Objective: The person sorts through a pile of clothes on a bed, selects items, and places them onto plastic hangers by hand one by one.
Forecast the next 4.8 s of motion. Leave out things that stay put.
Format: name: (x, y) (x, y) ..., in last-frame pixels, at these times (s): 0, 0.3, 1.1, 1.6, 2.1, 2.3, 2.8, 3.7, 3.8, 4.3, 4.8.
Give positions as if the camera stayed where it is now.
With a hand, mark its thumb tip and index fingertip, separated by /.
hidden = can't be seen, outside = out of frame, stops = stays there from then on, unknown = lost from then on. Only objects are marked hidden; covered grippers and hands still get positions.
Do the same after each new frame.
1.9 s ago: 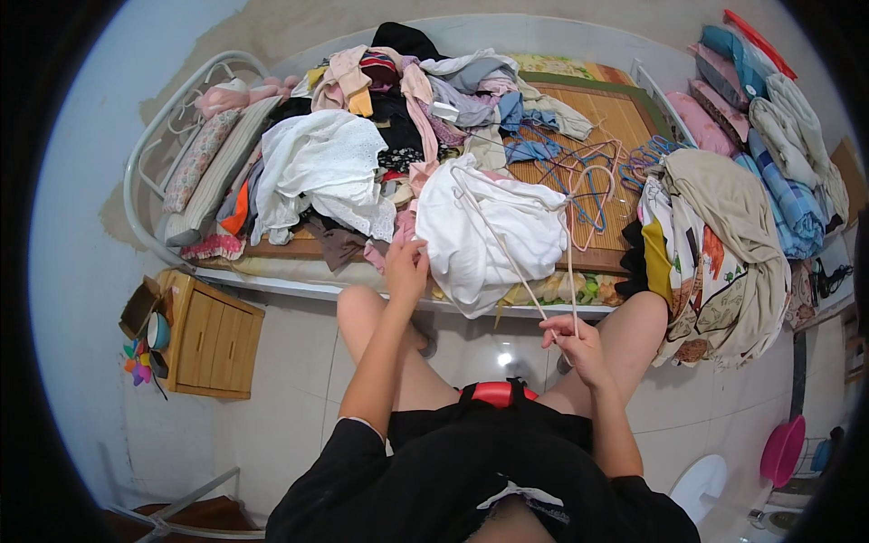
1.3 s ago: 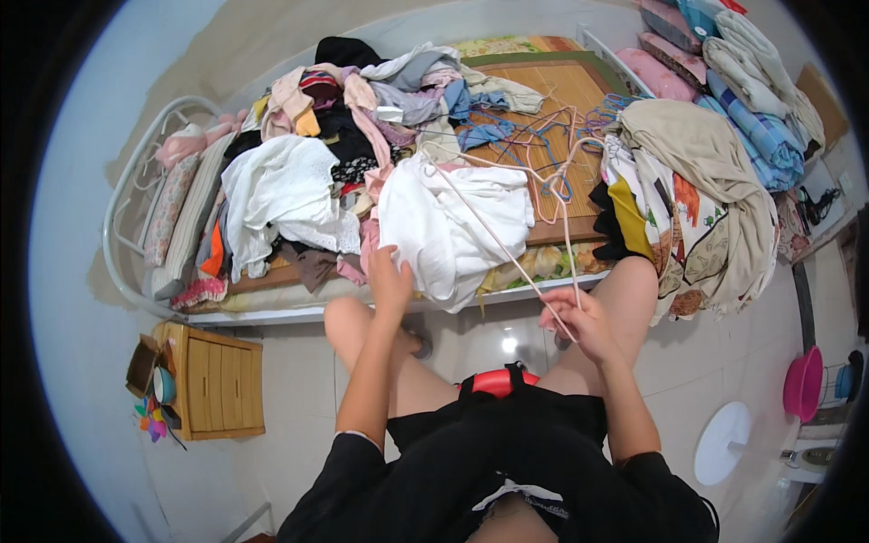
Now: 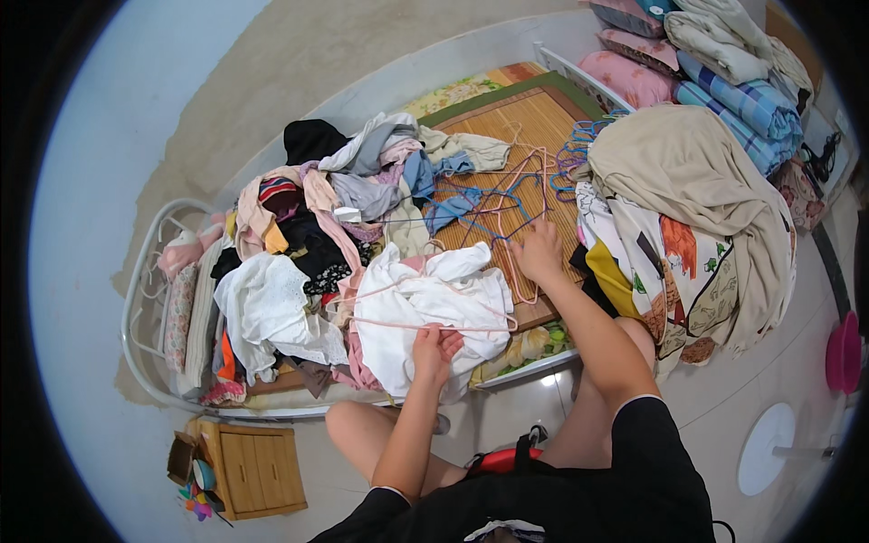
thin pale pink hanger: (432, 305) (431, 299) (488, 215) (463, 215) (452, 172) (434, 128) (470, 169) (487, 169) stops
thick pink plastic hanger: (523, 204) (523, 204) (519, 208) (496, 219) (517, 180) (571, 142) (592, 106) (420, 226) (396, 277) (468, 318) (408, 301)
tangle of blue and dark hangers: (486, 212) (458, 206) (484, 228) (447, 224) (465, 177) (455, 149) (506, 193) (493, 205) stops
left hand: (433, 324)/(441, 325) (438, 312)/(445, 314) (467, 239)/(457, 221) (481, 261)/(477, 245) (478, 221)/(464, 215) (466, 159)/(457, 164) (501, 168)/(489, 172) (424, 264)/(434, 256) (409, 304)/(415, 299) (413, 393)/(406, 380) (408, 354)/(410, 351)
right hand: (516, 245)/(525, 237) (495, 246)/(495, 240) (516, 252)/(530, 247) (501, 270)/(507, 256) (527, 253)/(528, 226) (556, 235)/(562, 207) (575, 227)/(578, 194) (508, 275)/(491, 254) (488, 306)/(483, 271) (523, 401)/(515, 392) (449, 393)/(448, 367)

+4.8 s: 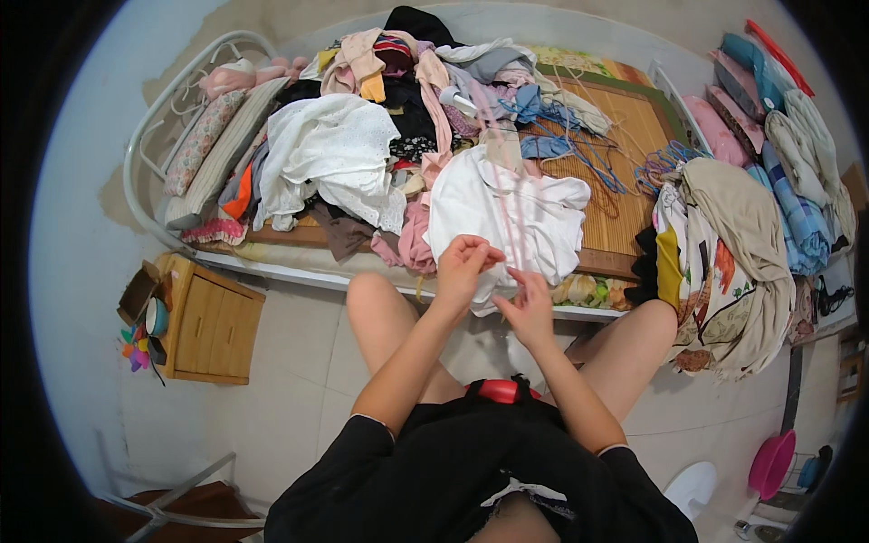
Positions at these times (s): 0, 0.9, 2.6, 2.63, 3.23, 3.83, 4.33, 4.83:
thick pink plastic hanger: (508, 197) (487, 198) (596, 268) (592, 265) (549, 236) (469, 218) (518, 270) (527, 256)
plain white shirt: (505, 221) (503, 226) (547, 231) (549, 229) (520, 220) (444, 249) (586, 316) (535, 306)
left hand: (478, 246)/(479, 246) (438, 274)/(430, 253) (537, 181)/(545, 163) (539, 186)/(548, 167) (480, 160)/(501, 125) (348, 227)/(351, 201) (389, 253)/(401, 224) (423, 251)/(430, 230)
right hand: (499, 300)/(508, 275) (482, 295)/(490, 283) (629, 366)/(606, 366) (623, 359)/(600, 359) (643, 335)/(603, 343) (540, 286)/(545, 271) (700, 417)/(718, 395) (627, 296)/(628, 287)

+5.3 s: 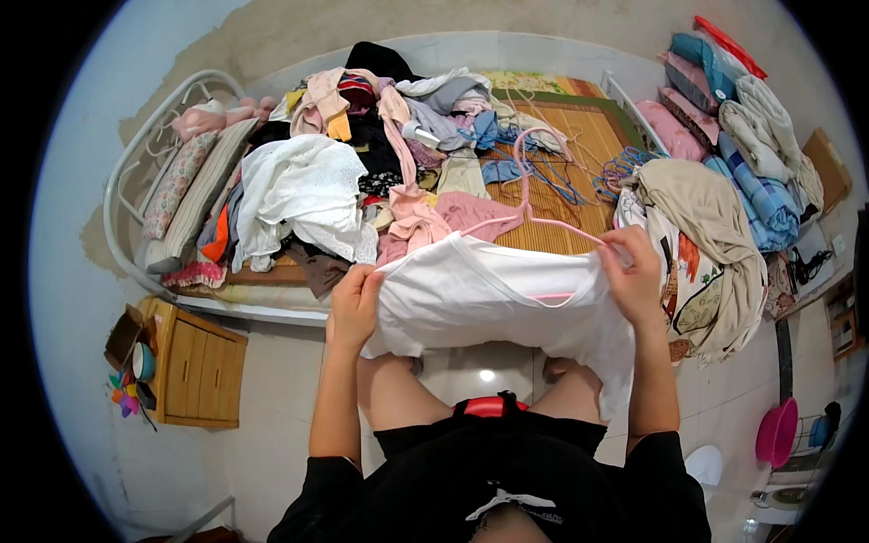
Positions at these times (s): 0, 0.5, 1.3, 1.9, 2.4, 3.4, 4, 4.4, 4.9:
thick pink plastic hanger: (516, 251) (467, 220) (487, 221) stops
plain white shirt: (496, 301) (477, 270) (482, 272) (497, 257) stops
white eyelet top: (301, 194) (301, 194) (291, 188) (440, 312) (567, 355) (496, 341) (482, 334) (493, 332) (444, 344)
left hand: (378, 275)/(379, 280) (352, 270)/(366, 274) (308, 224)/(306, 215) (397, 322)/(363, 288) (466, 334)/(454, 309) (489, 320)/(492, 315) (475, 309)/(486, 312) (421, 329)/(428, 311) (372, 292)/(382, 286)
right hand: (599, 255)/(603, 242) (575, 235)/(596, 201) (491, 274)/(497, 254) (505, 309)/(489, 286) (613, 337)/(591, 311) (526, 310)/(522, 306) (510, 329)/(511, 319) (577, 282)/(568, 283) (501, 370)/(485, 364)

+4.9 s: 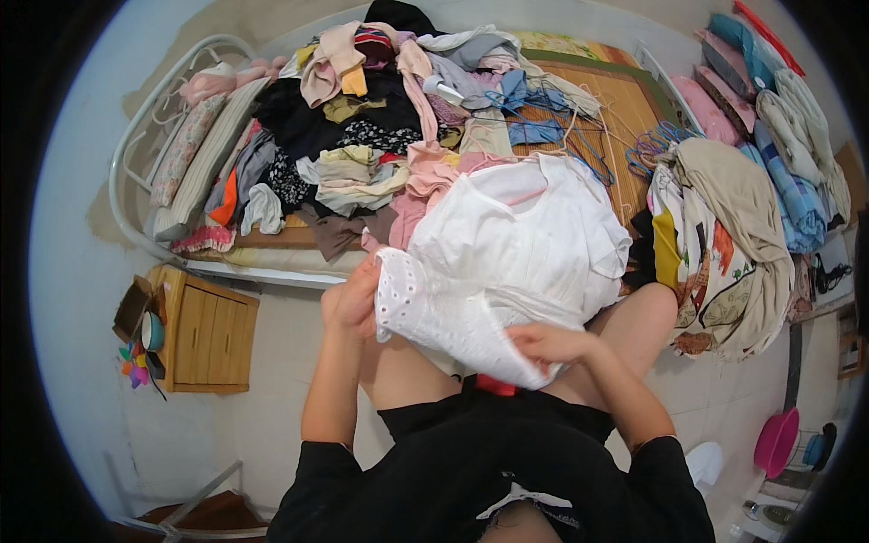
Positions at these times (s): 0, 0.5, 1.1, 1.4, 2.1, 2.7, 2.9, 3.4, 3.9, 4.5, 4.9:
thick pink plastic hanger: (516, 187) (516, 187) (516, 187) (516, 187) (517, 253) (467, 373) (451, 365) (448, 254) (467, 214) (441, 205) (508, 167)
plain white shirt: (523, 231) (523, 231) (523, 231) (523, 231) (556, 279) (523, 393) (512, 384) (499, 300) (484, 256) (449, 261) (517, 229)
white eyelet top: (462, 319) (372, 282) (410, 278) (469, 251) (464, 325) (402, 323) (431, 318) (577, 227) (577, 251) (556, 261) (542, 260)
left hand: (385, 259)/(396, 253) (298, 244)/(301, 241) (344, 197)/(349, 198) (486, 156)/(481, 136) (415, 287)/(426, 272) (342, 327)/(363, 324) (324, 330)/(343, 329) (328, 277)/(338, 267) (359, 258)/(364, 249) (337, 243)/(340, 229) (399, 222)/(406, 204)
right hand: (520, 349)/(503, 340) (429, 248)/(427, 231) (465, 300)/(473, 294) (484, 352)/(495, 347) (564, 247)/(556, 241) (461, 348)/(442, 331) (500, 307)/(492, 296) (646, 221)/(647, 199) (626, 330)/(616, 295) (596, 297)/(593, 293) (478, 300)/(482, 276)

